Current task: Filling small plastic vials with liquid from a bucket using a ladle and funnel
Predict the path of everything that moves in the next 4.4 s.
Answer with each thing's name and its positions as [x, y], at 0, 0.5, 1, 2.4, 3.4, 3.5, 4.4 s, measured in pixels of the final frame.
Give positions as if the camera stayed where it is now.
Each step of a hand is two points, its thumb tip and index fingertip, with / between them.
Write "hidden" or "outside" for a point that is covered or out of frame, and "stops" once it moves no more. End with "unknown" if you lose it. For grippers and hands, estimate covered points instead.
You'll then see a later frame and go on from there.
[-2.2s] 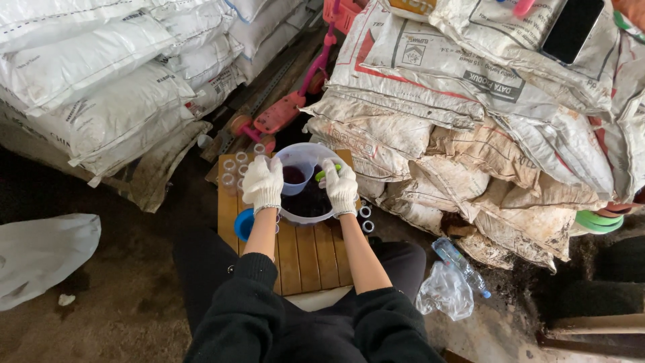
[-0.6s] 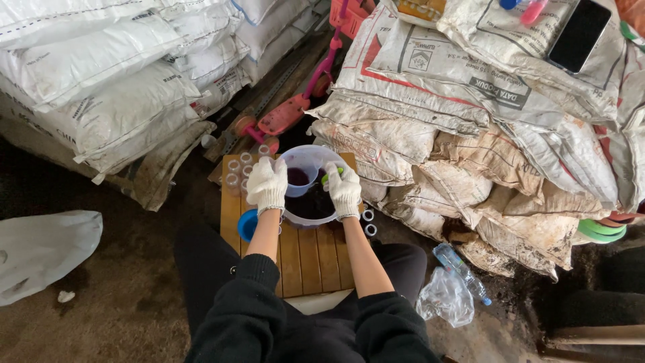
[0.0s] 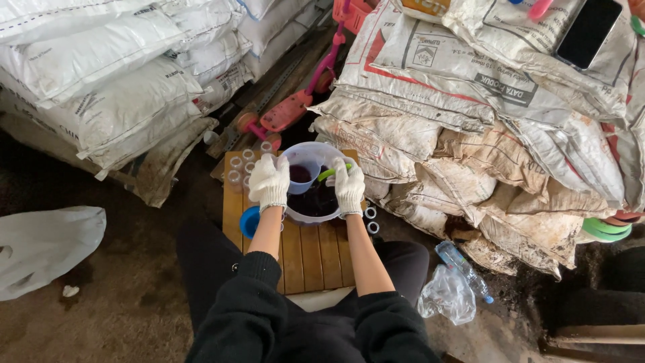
green plastic ladle: [328, 173] [328, 188] [330, 174] [322, 179] [338, 189] [341, 190] [341, 176]
right hand: [336, 159]/[334, 161] [327, 166]/[327, 171] [334, 161]/[332, 163] [336, 162]/[333, 164] [363, 176]/[361, 177] [369, 177]/[369, 180] [380, 179]/[382, 189]

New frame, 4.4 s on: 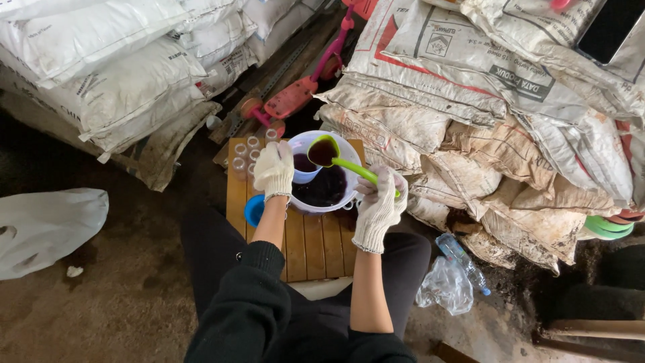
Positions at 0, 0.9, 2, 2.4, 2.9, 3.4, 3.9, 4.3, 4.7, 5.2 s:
green plastic ladle: [347, 164] [353, 128] [333, 170] [332, 185] [334, 175] [329, 177] [332, 183] [335, 171] [335, 181] [335, 172]
right hand: [387, 169]/[389, 179] [399, 183]/[397, 179] [337, 173]/[339, 169] [339, 169]/[340, 169] [342, 169]/[339, 168] [351, 167]/[351, 164] [343, 171]/[342, 170] [352, 169]/[352, 165] [340, 171]/[341, 172] [343, 171]/[347, 169]

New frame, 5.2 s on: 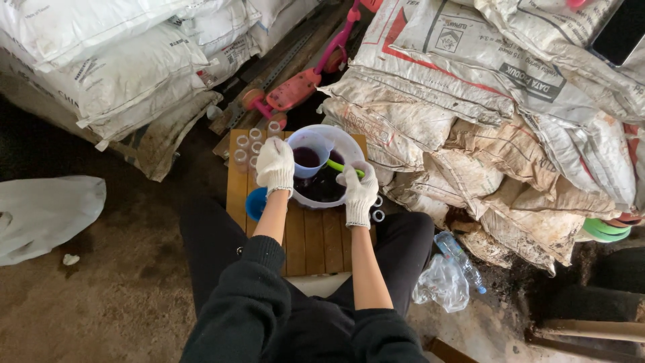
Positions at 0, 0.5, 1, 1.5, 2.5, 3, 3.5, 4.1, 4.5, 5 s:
green plastic ladle: [339, 166] [340, 174] [347, 181] [366, 169] [366, 120] [358, 146] [337, 154] [342, 154] [334, 161] [332, 168]
right hand: [347, 166]/[351, 164] [352, 162]/[355, 164] [381, 173]/[380, 177] [413, 171]/[410, 175] [394, 181]/[401, 174] [383, 176]/[388, 169] [342, 152]/[343, 141] [332, 152]/[334, 161] [339, 150]/[335, 152] [337, 156]/[334, 156]

